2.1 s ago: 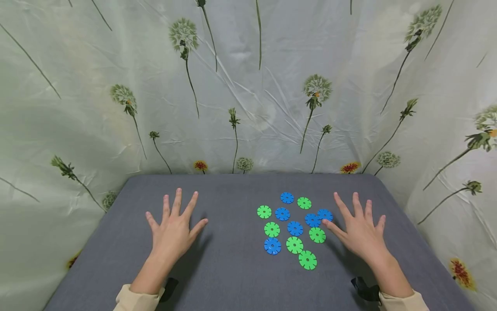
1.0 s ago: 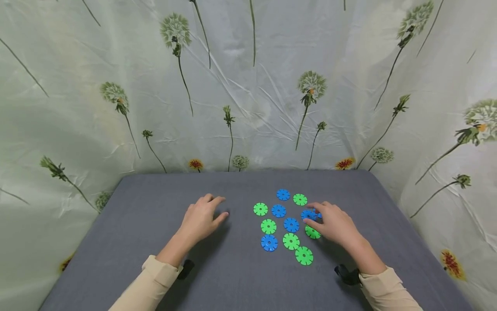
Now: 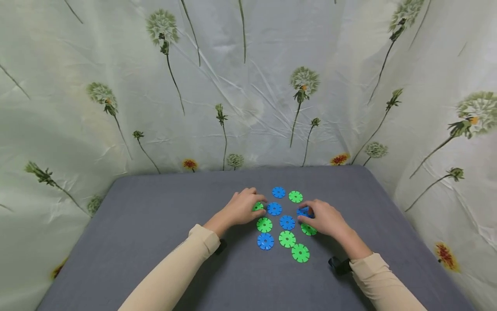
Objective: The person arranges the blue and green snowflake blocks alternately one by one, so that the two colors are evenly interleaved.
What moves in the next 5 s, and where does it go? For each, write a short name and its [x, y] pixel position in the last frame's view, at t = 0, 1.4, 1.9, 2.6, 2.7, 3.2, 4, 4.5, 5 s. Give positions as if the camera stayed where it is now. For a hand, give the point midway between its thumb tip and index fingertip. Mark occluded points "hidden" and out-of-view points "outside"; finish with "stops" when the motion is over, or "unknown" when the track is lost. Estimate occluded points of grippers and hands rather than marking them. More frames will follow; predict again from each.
blue snowflake block: [274, 209] [274, 209] [275, 210] [274, 210] [273, 209] [272, 208] [219, 185] [172, 200] [175, 203]
green snowflake block: [296, 197] [296, 197] [294, 195] [295, 195] [296, 194] [296, 194] [296, 195] [286, 190] [246, 190]
left hand: [265, 210] [273, 210] [272, 211] [272, 212] [272, 211] [273, 212] [219, 187] [171, 201] [174, 205]
right hand: [296, 216] [296, 197] [296, 198] [297, 197] [297, 197] [295, 195] [295, 198] [285, 193] [244, 193]

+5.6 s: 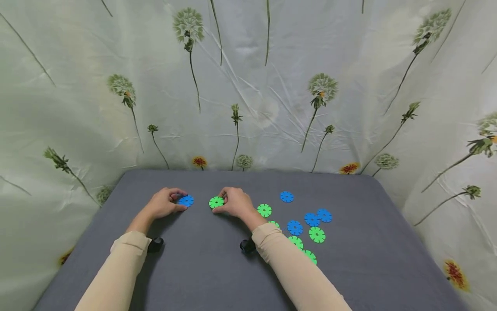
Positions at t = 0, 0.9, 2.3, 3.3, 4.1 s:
green snowflake block: [216, 203] [206, 204] stops
left hand: [184, 203] [186, 204] [186, 204] [188, 201] [199, 202]
right hand: [213, 205] [204, 204] [201, 203] [204, 202] [226, 193]

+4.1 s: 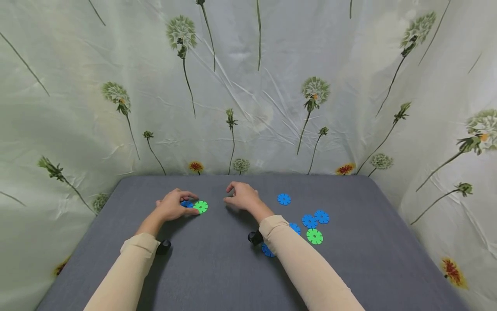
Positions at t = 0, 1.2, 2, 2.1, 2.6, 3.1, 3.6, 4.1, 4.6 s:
right hand: [223, 197] [280, 193] [281, 197] stops

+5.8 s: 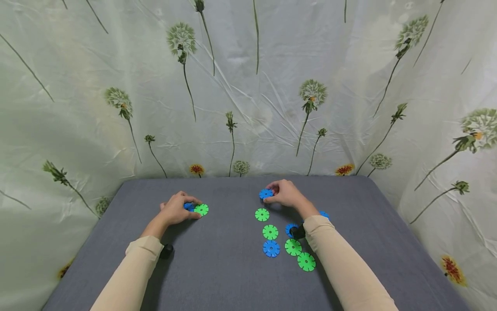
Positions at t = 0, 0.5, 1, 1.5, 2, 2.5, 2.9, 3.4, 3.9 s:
blue snowflake block: [266, 194] [250, 196] [232, 203] [221, 209] [215, 211] stops
right hand: [263, 196] [246, 198] [227, 206] [217, 211] [211, 213] [210, 212] [210, 212] [210, 211] [215, 209]

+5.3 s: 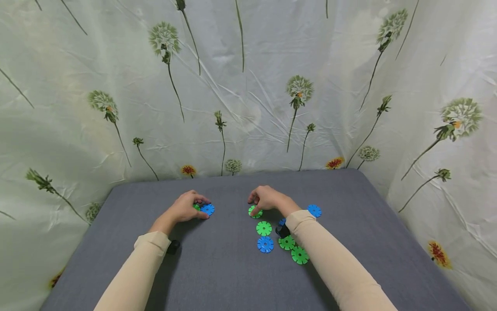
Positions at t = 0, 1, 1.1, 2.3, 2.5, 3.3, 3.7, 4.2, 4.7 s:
green snowflake block: [256, 212] [255, 211] [255, 211] [256, 209] [254, 209] [234, 205] [228, 207] [223, 208] [221, 207]
right hand: [247, 211] [252, 213] [252, 213] [252, 213] [250, 213] [231, 208] [223, 209] [218, 210] [217, 210]

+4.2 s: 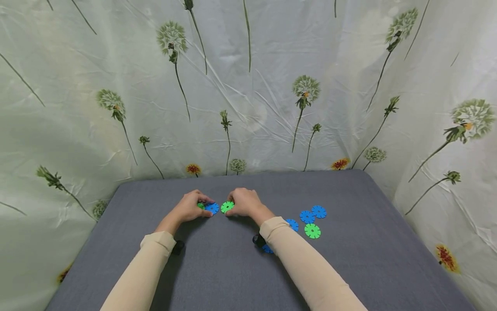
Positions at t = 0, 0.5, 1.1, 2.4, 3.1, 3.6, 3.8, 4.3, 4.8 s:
left hand: [211, 210] [211, 210] [211, 210] [211, 210] [211, 211] [218, 208] [222, 208] [224, 209] [225, 210]
right hand: [223, 210] [222, 209] [222, 209] [221, 208] [234, 215] [253, 229] [261, 240] [268, 249] [265, 249]

